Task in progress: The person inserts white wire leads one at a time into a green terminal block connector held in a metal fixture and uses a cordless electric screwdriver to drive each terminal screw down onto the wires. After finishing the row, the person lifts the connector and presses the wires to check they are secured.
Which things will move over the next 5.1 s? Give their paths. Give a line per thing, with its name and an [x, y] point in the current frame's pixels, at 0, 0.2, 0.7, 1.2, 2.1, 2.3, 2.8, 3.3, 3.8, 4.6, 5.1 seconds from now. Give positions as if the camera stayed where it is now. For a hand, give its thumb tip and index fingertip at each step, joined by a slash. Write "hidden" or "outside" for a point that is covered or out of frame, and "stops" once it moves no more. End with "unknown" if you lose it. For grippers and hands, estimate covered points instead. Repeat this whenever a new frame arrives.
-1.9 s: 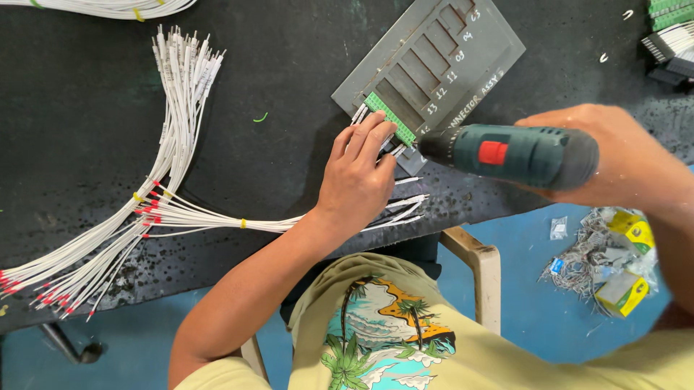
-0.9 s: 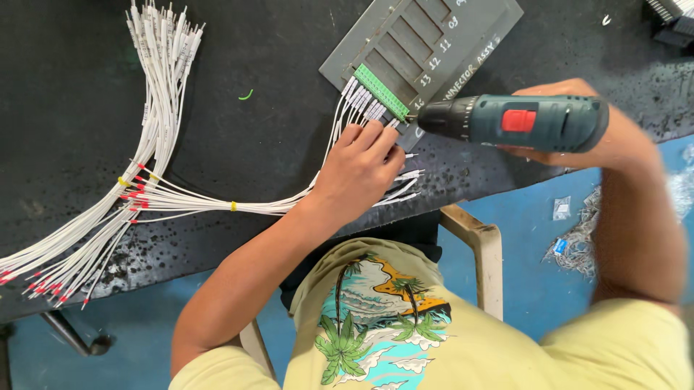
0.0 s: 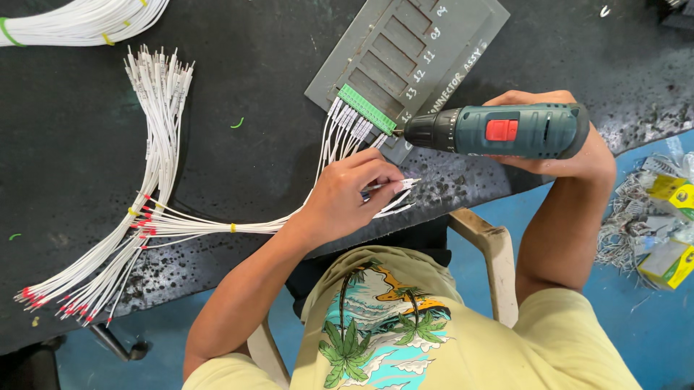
teal cordless electric screwdriver: [497, 131] [498, 132] [502, 131] [509, 130] [518, 130] [518, 131] [518, 129] [514, 136] [509, 128] [482, 121] [499, 123]
white wire lead: [401, 182] [401, 179] [398, 167] [372, 152] [378, 151] [378, 152] [381, 149] [383, 147] [386, 146] [383, 144] [382, 140]
left hand: [400, 187]/[397, 181] [398, 184]/[397, 177] [394, 172]/[390, 167] [363, 155]/[360, 155] [366, 156]/[358, 162] [367, 156]/[359, 164] [370, 153]/[360, 160] [374, 150]/[367, 156] [374, 152]/[368, 158] [373, 148]/[366, 153] [400, 193]/[387, 190]
right hand: [495, 157]/[486, 120] [497, 157]/[486, 119] [506, 156]/[490, 121] [512, 158]/[494, 123] [505, 155]/[496, 115] [506, 155]/[497, 117] [520, 157]/[499, 121] [503, 165]/[505, 142] [499, 160]/[495, 134] [531, 141]/[492, 92] [486, 155]/[486, 129]

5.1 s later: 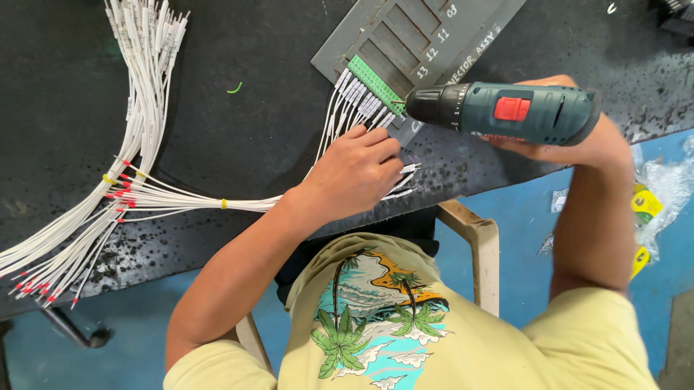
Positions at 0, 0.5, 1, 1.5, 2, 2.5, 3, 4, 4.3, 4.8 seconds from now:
teal cordless electric screwdriver: [503, 112] [500, 115] [502, 114] [504, 113] [506, 114] [508, 114] [508, 113] [490, 102] [493, 101] [481, 103]
white wire lead: [408, 169] [398, 148] [396, 144] [393, 140] [371, 140] [374, 138] [376, 137] [383, 136] stops
left hand: [399, 178]/[386, 174] [378, 160]/[376, 155] [382, 154]/[376, 151] [382, 149]/[371, 149] [344, 120]/[335, 125] [348, 121]/[340, 126] [354, 114]/[345, 120] [361, 120]/[355, 124] stops
right hand: [487, 144]/[490, 118] [484, 145]/[485, 115] [501, 146]/[494, 115] [492, 144]/[490, 116] [494, 145]/[492, 116] [499, 147]/[497, 109] [494, 145]/[492, 113] [481, 135]/[479, 107] [489, 132]/[491, 108] [514, 121]/[489, 75]

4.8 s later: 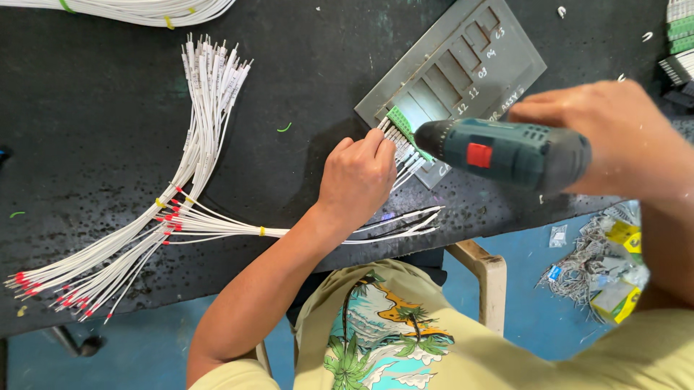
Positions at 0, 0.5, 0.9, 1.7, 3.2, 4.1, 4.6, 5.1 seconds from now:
teal cordless electric screwdriver: [502, 152] [485, 133] [499, 144] [495, 148] [498, 151] [501, 144] [507, 141] [512, 138]
white wire lead: [412, 216] [412, 216] [431, 205] [435, 195] [405, 169] [393, 175] stops
left hand: [388, 158]/[382, 164] [386, 152]/[378, 158] [418, 213]/[412, 207] [428, 201]/[423, 197] [395, 173]/[388, 173] [365, 142]/[359, 148] [373, 139]/[363, 144] [379, 132]/[368, 138]
right hand: [532, 171]/[511, 128] [530, 159]/[502, 107] [487, 176]/[488, 149] [485, 175]/[489, 153] [486, 177]/[487, 156] [487, 170]/[490, 154] [488, 166]/[496, 148] [493, 169]/[498, 140]

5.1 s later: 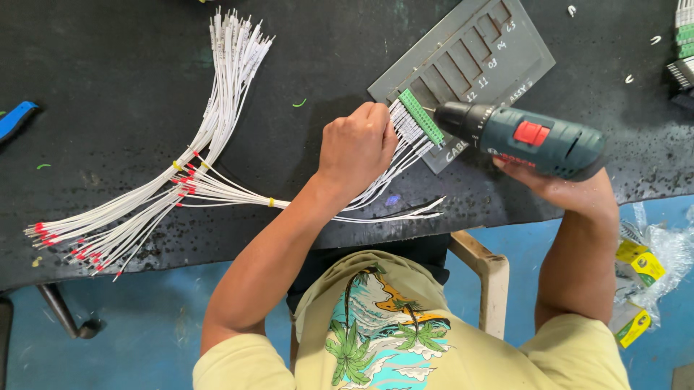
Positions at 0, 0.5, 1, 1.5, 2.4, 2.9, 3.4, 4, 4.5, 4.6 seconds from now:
teal cordless electric screwdriver: [520, 136] [506, 120] [481, 98] [493, 117] [480, 126] [483, 126] [485, 127] [494, 129] stops
white wire lead: [406, 164] [408, 163] [406, 163] [426, 147] hidden hidden hidden hidden hidden hidden
white wire lead: [422, 211] [422, 211] [422, 211] [422, 211] [427, 173] [428, 178] [422, 172] [410, 161] stops
left hand: [391, 124]/[380, 129] [392, 124]/[381, 129] [388, 126]/[378, 128] [415, 170]/[412, 162] [416, 179]/[421, 185] [420, 188]/[413, 187] [411, 183]/[403, 181] [392, 162]/[387, 162] [388, 166]/[385, 164] [387, 167]/[384, 165]
right hand: [500, 166]/[507, 138] [490, 154]/[495, 131] [527, 125]/[518, 95] [491, 153]/[501, 132] [473, 156]/[477, 136] [469, 155]/[476, 134] [472, 158]/[479, 135] [480, 158]/[488, 130] stops

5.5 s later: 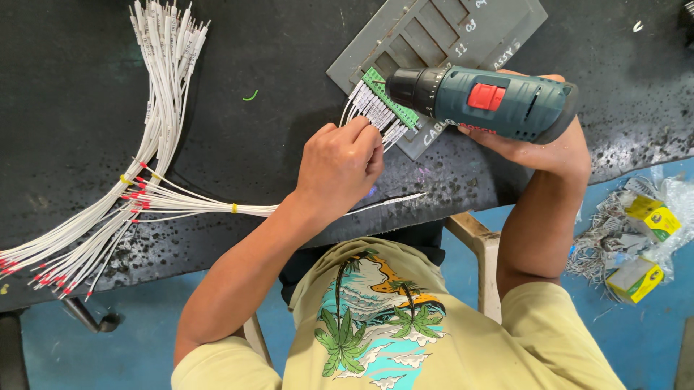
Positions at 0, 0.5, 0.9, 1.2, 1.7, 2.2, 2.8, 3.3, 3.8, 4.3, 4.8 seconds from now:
teal cordless electric screwdriver: [483, 101] [497, 123] [528, 135] [528, 134] [520, 125] [494, 132] [519, 128] [519, 131] stops
white wire lead: [396, 199] [396, 199] [396, 199] [396, 199] [396, 199] [396, 199] [417, 175] [410, 157] [393, 143] stops
left hand: [372, 153]/[368, 154] [381, 146]/[376, 150] [384, 143]/[377, 146] [385, 144]/[380, 146] [386, 148]/[383, 148] [383, 144]/[377, 145] [405, 185]/[404, 173] [400, 166]/[394, 165] [380, 154]/[376, 151] [379, 148]/[374, 146] [388, 150]/[376, 146]
right hand: [468, 135]/[479, 108] [492, 160]/[492, 136] [512, 168]/[522, 149] [512, 170]/[515, 144] [561, 149]/[532, 96] [537, 154]/[529, 113] [508, 154]/[514, 134] [509, 157]/[508, 120] [514, 160]/[507, 120] [515, 160]/[508, 120] [505, 167]/[505, 132]

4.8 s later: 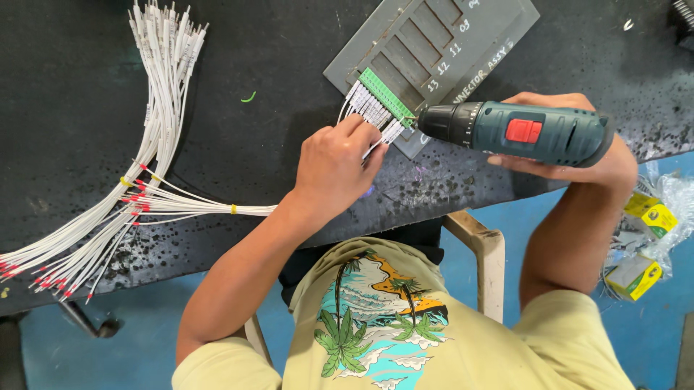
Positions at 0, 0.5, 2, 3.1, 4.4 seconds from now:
teal cordless electric screwdriver: [516, 132] [499, 123] [519, 125] [523, 123] [511, 137]
right hand: [500, 165]/[500, 130] [535, 150]/[512, 96] [537, 157]/[507, 105] [533, 158]/[506, 116] [538, 177]/[497, 104]

